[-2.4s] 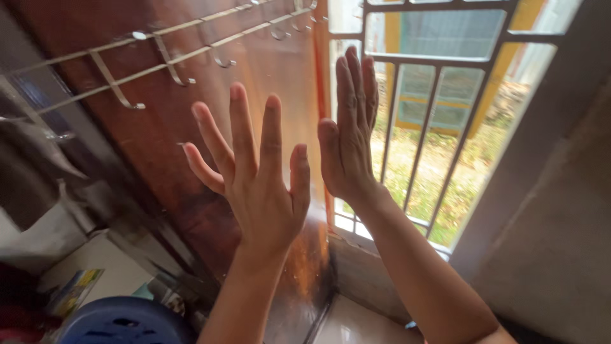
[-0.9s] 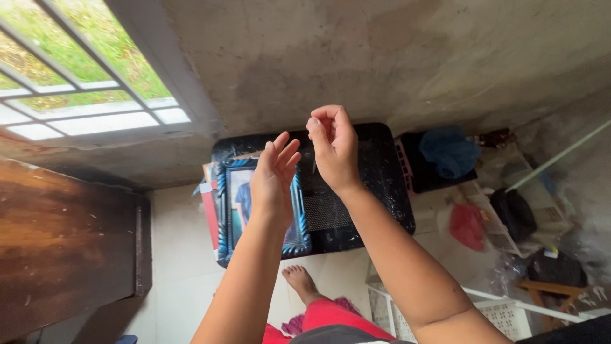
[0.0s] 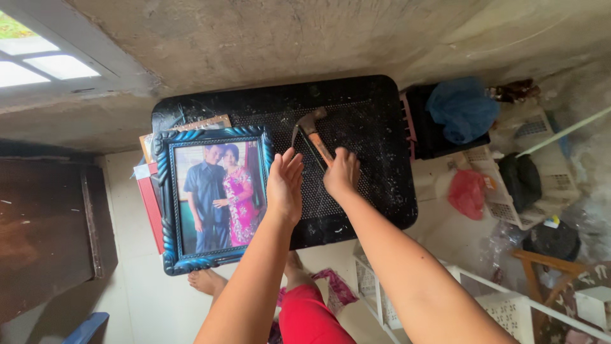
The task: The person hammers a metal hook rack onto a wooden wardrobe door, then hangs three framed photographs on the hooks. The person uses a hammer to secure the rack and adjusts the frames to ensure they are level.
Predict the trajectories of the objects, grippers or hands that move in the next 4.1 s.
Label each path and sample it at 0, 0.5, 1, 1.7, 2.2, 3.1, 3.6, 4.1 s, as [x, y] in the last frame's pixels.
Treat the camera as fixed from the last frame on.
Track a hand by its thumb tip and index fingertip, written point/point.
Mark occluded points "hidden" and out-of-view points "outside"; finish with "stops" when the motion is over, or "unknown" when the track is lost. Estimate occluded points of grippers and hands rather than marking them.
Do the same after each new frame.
claw hammer with wooden handle: [322, 150] [323, 150] [319, 148] [249, 168] [137, 192] hidden hidden hidden
left hand: [277, 156]/[293, 148] [270, 160]/[283, 151] [247, 157]/[262, 144] [144, 183]/[173, 157] outside unknown
right hand: [331, 169]/[338, 153] [324, 169]/[336, 162] [312, 168]/[319, 170] [229, 185]/[239, 187] [116, 218]/[137, 223] outside unknown

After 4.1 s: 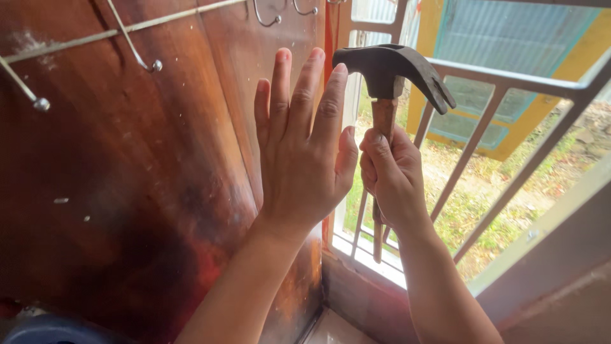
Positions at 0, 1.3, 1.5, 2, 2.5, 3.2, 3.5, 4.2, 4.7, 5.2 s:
claw hammer with wooden handle: [384, 122] [375, 50] [379, 41] [372, 25] [368, 27] [370, 29] [364, 32] [369, 30] [380, 24] [367, 30]
left hand: [346, 127]/[338, 67] [313, 81]/[321, 50] [310, 44]/[314, 8] [311, 24]/[311, 5] [310, 23]/[311, 5] [311, 20]/[311, 0] [309, 23]/[309, 5] stops
right hand: [374, 135]/[367, 144] [364, 66]/[358, 77] [366, 54]/[361, 68] [361, 37]/[359, 53] [358, 38]/[353, 52] [357, 41]/[353, 55] [353, 42]/[348, 56] [358, 42]/[356, 58] [365, 35]/[359, 53] [356, 40]/[352, 54]

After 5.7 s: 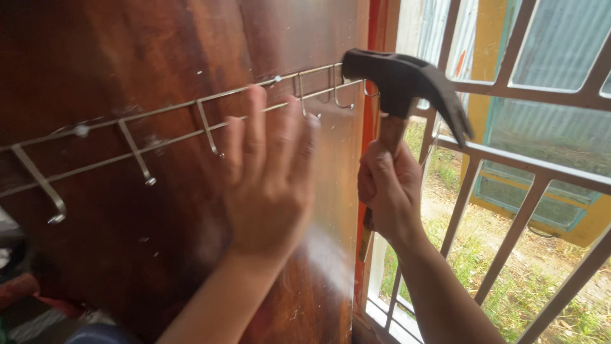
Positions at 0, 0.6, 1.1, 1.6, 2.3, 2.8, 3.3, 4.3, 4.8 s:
claw hammer with wooden handle: [391, 132] [308, 142] [302, 138] [312, 135] [311, 134] [318, 133] [305, 140] [312, 143] [310, 149]
left hand: [297, 143]/[310, 109] [221, 154]/[209, 109] [217, 169]/[204, 115] [228, 175]/[215, 116] stops
right hand: [379, 146]/[371, 162] [295, 153]/[296, 170] [290, 154]/[290, 174] [297, 144]/[300, 168] [302, 148]/[299, 164] [300, 145]/[301, 168] [295, 155]/[294, 173] [300, 158]/[298, 175] [294, 162]/[294, 178]

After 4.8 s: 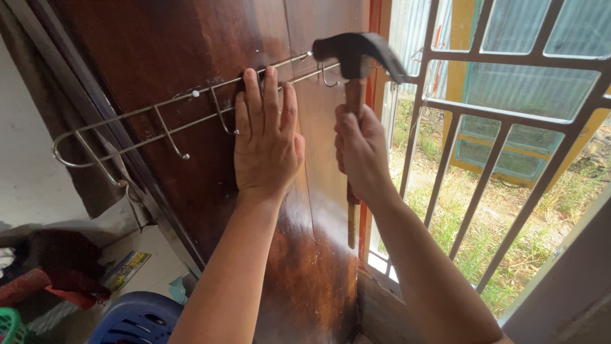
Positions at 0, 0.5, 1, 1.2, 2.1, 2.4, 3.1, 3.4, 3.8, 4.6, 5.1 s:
claw hammer with wooden handle: [353, 98] [358, 96] [362, 112] [320, 130] [252, 149] [251, 148] [249, 150] [254, 147] [254, 153] [265, 149] [251, 153]
left hand: [284, 126]/[283, 82] [285, 125]/[280, 80] [299, 159]/[312, 126] [234, 158]/[215, 119] [199, 162]/[169, 121] [195, 163]/[165, 121] [198, 168]/[168, 124] stops
right hand: [342, 108]/[341, 122] [347, 107]/[345, 120] [351, 123]/[346, 140] [310, 144]/[310, 160] [244, 163]/[251, 180] [245, 165]/[250, 182] [247, 165]/[252, 180] [248, 164]/[254, 180] [247, 166]/[253, 183] [250, 165]/[254, 181] [245, 169]/[250, 185]

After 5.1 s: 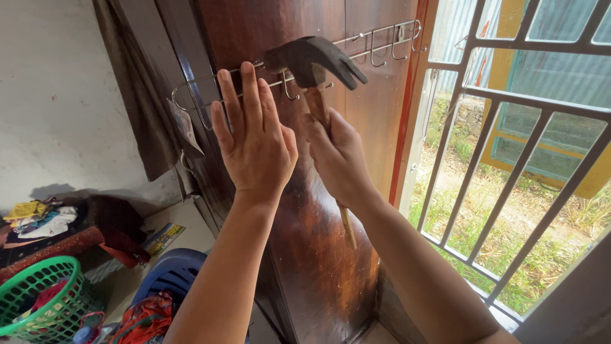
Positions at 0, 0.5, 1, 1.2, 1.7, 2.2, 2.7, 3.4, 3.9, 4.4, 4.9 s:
claw hammer with wooden handle: [318, 107] [331, 104] [322, 103] [328, 105] [322, 102] [367, 128] [436, 195] outside outside outside outside
left hand: [269, 119]/[252, 83] [270, 121]/[254, 81] [270, 119]/[253, 81] [272, 118]/[254, 83] [270, 120]/[252, 84] [294, 132]/[288, 95] [338, 196]/[367, 175] [483, 294]/[511, 291] outside outside outside
right hand: [312, 119]/[313, 135] [319, 116]/[319, 132] [312, 118]/[314, 131] [316, 117]/[315, 131] [314, 117]/[314, 128] [356, 138]/[354, 155] [427, 206]/[420, 224] outside outside outside outside

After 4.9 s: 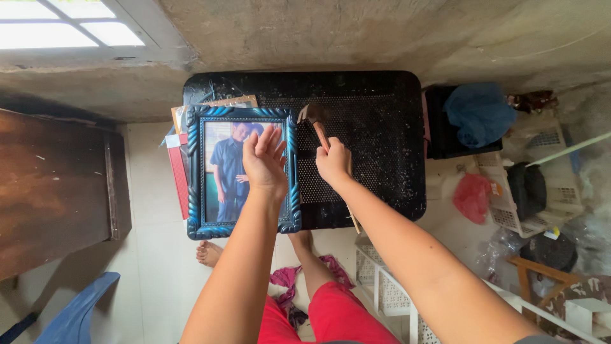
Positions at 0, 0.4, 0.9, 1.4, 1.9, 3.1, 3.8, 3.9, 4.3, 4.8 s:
claw hammer with wooden handle: [323, 139] [325, 125] [316, 134] [307, 135] [307, 135] [307, 135] [307, 135] [307, 135] hidden hidden
blue-black framed photo of a couple: [241, 172] [241, 172] [241, 172] [241, 172] [246, 170] [297, 163] [268, 190] [272, 193] [295, 189] [311, 187]
red framed group photo: [179, 176] [179, 176] [179, 176] [179, 176] [179, 176] [179, 176] [187, 192] [189, 190] [204, 193] [204, 193]
left hand: [253, 136]/[273, 123] [257, 138]/[276, 127] [250, 150]/[268, 137] [214, 166]/[180, 155] [214, 179]/[193, 174] [217, 168]/[234, 164] [215, 192]/[230, 184] [221, 192]/[233, 184] [227, 180]/[256, 179] [269, 180]/[281, 190]
right hand: [320, 147]/[325, 146] [322, 142]/[328, 138] [317, 154]/[324, 142] [288, 144]/[301, 132] [290, 157]/[299, 150] [334, 145]/[328, 145] [316, 138]/[312, 130] [318, 140]/[315, 132] [339, 145]/[334, 141] [358, 140]/[352, 136]

